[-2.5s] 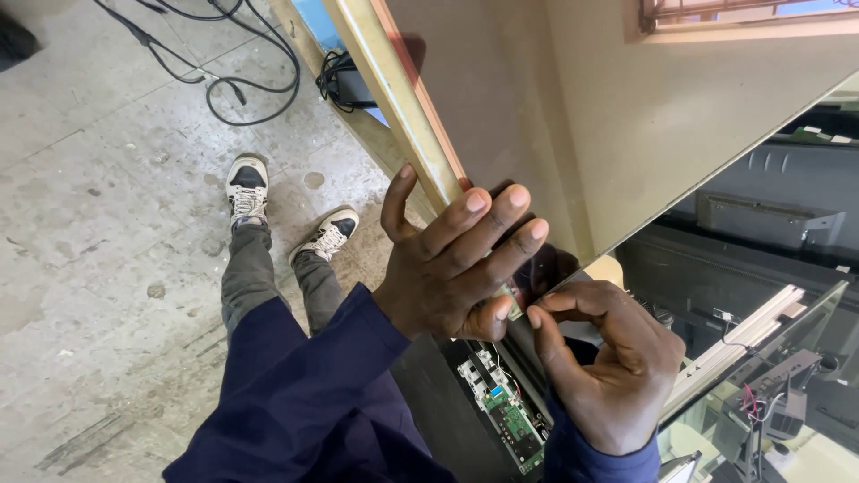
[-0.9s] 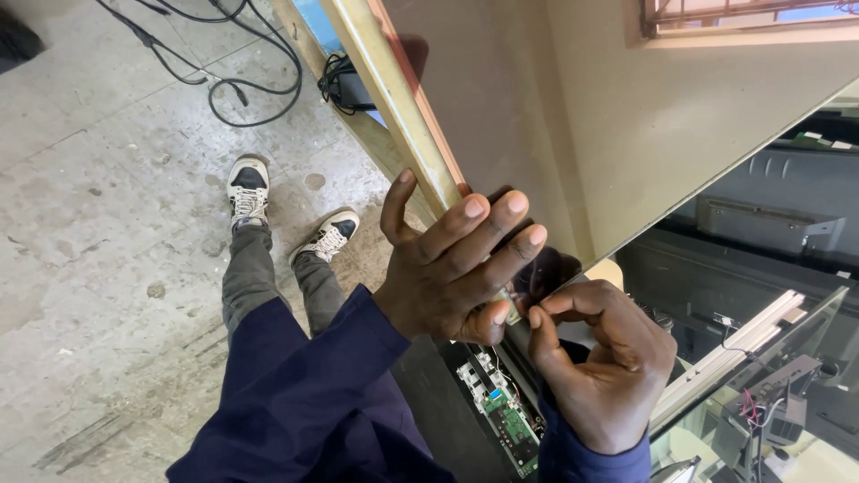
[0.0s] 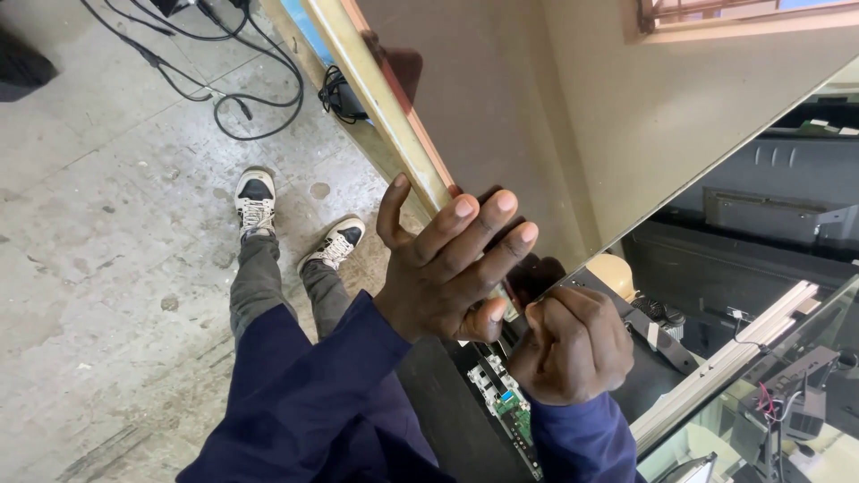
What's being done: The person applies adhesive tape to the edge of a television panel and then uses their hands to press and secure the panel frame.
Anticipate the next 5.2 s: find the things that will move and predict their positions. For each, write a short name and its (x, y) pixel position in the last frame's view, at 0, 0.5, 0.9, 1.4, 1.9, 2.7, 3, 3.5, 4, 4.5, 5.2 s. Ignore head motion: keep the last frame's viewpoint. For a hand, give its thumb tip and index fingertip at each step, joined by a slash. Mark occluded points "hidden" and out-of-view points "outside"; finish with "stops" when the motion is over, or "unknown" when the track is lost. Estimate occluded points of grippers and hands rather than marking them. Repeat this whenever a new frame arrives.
small thin blade: (528, 306) (531, 309) (530, 305) (531, 305) (529, 307) (528, 306) (530, 312) (530, 312) (550, 309) stops
right hand: (542, 308)/(538, 310) (538, 311)/(543, 307) (526, 304)/(539, 310) (536, 298)/(540, 314) (530, 302)/(538, 314) (535, 300)/(540, 317) (530, 317)/(538, 310) (549, 309)/(538, 313) (558, 308)/(556, 308) (533, 302)/(554, 294) (538, 302)/(554, 293)

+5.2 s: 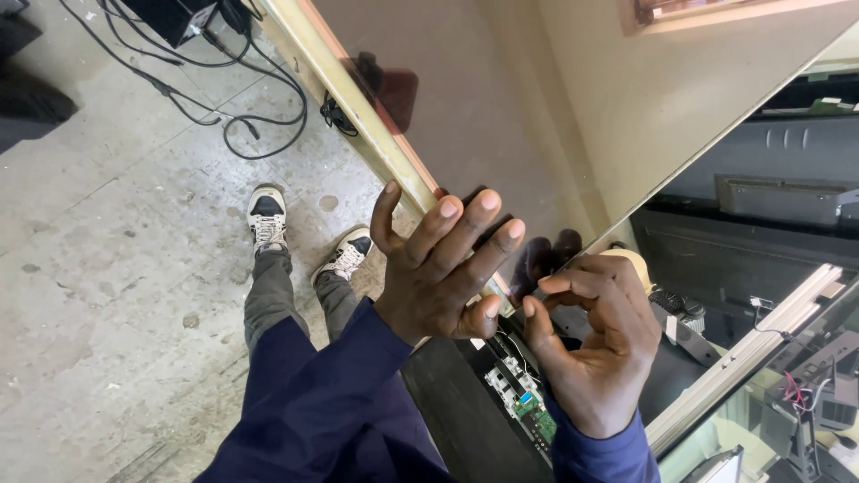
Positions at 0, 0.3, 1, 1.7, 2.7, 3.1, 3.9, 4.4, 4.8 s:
small thin blade: (539, 304) (539, 305) (519, 310) (518, 312) (517, 310) (517, 311) (517, 314) (521, 302) (517, 310)
right hand: (526, 294)/(542, 284) (554, 290)/(550, 293) (521, 300)/(523, 329) (524, 305)/(518, 323) (519, 298)/(519, 320) (521, 298)/(520, 320) (523, 310)/(523, 315) (520, 301)/(530, 315) (536, 295)/(536, 314)

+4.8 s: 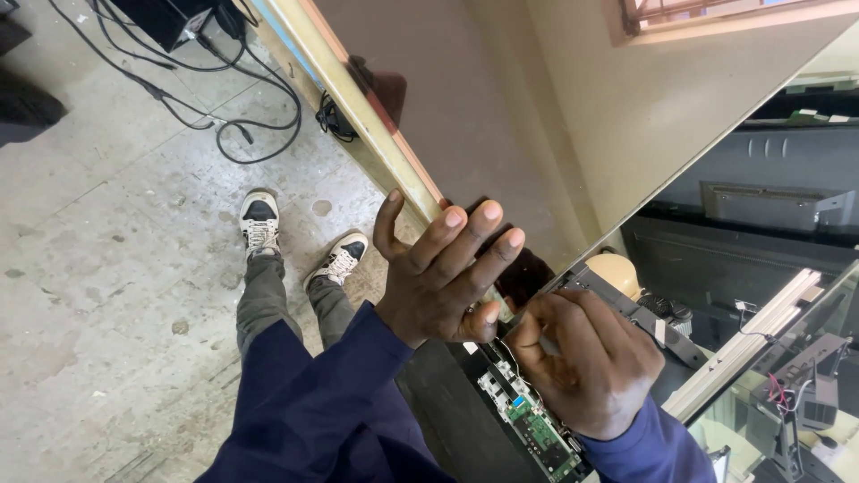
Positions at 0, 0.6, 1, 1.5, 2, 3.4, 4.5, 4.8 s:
right hand: (536, 300)/(537, 318) (537, 309)/(561, 284) (527, 299)/(543, 286) (530, 299)/(542, 289) (533, 296)/(540, 291) (537, 300)/(549, 299) stops

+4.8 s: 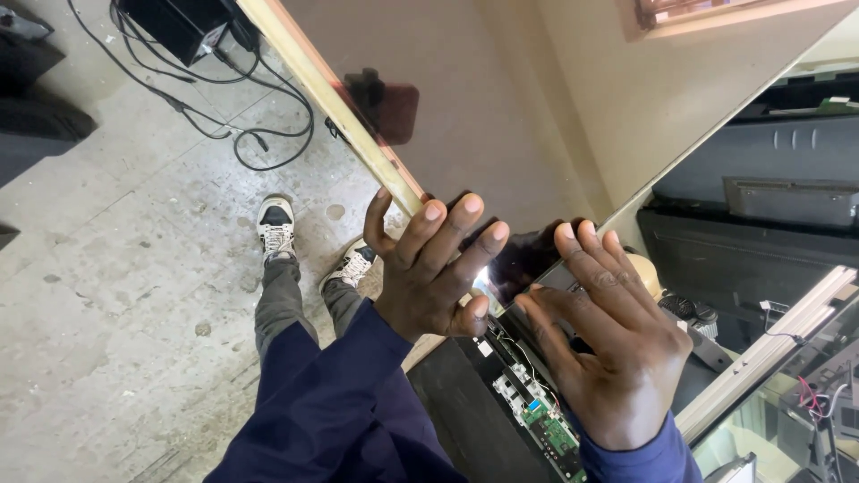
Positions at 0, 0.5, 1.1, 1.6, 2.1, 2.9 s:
right hand: (514, 297)/(530, 291) (514, 294)/(529, 292) (519, 286)/(534, 290) (517, 296)/(535, 294) (519, 295)/(532, 292) (517, 296)/(528, 309)

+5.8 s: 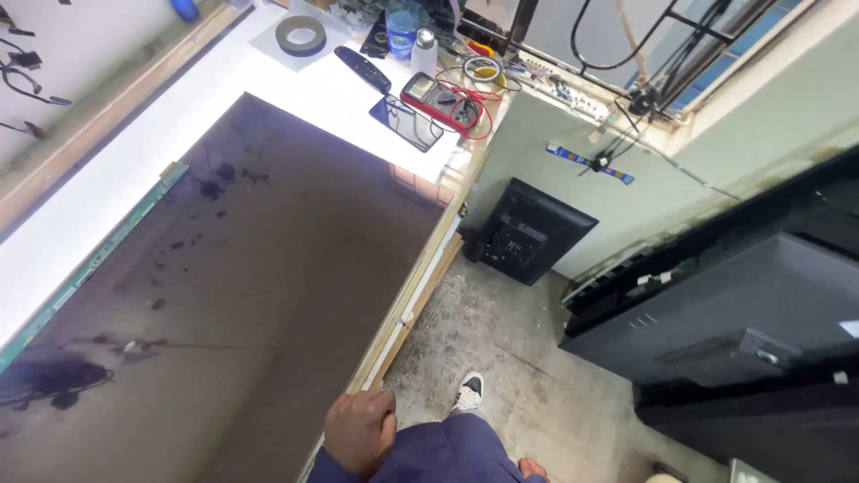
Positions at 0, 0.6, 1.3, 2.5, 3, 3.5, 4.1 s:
small thin blade: hidden (503, 217) (441, 181) hidden hidden hidden hidden
left hand: (381, 417)/(382, 423) (455, 233)/(457, 229) (436, 184)/(435, 182) (428, 189)/(432, 190) stops
right hand: (522, 455)/(514, 468) (504, 214)/(503, 219) (442, 178)/(441, 177) (435, 186)/(434, 185) stops

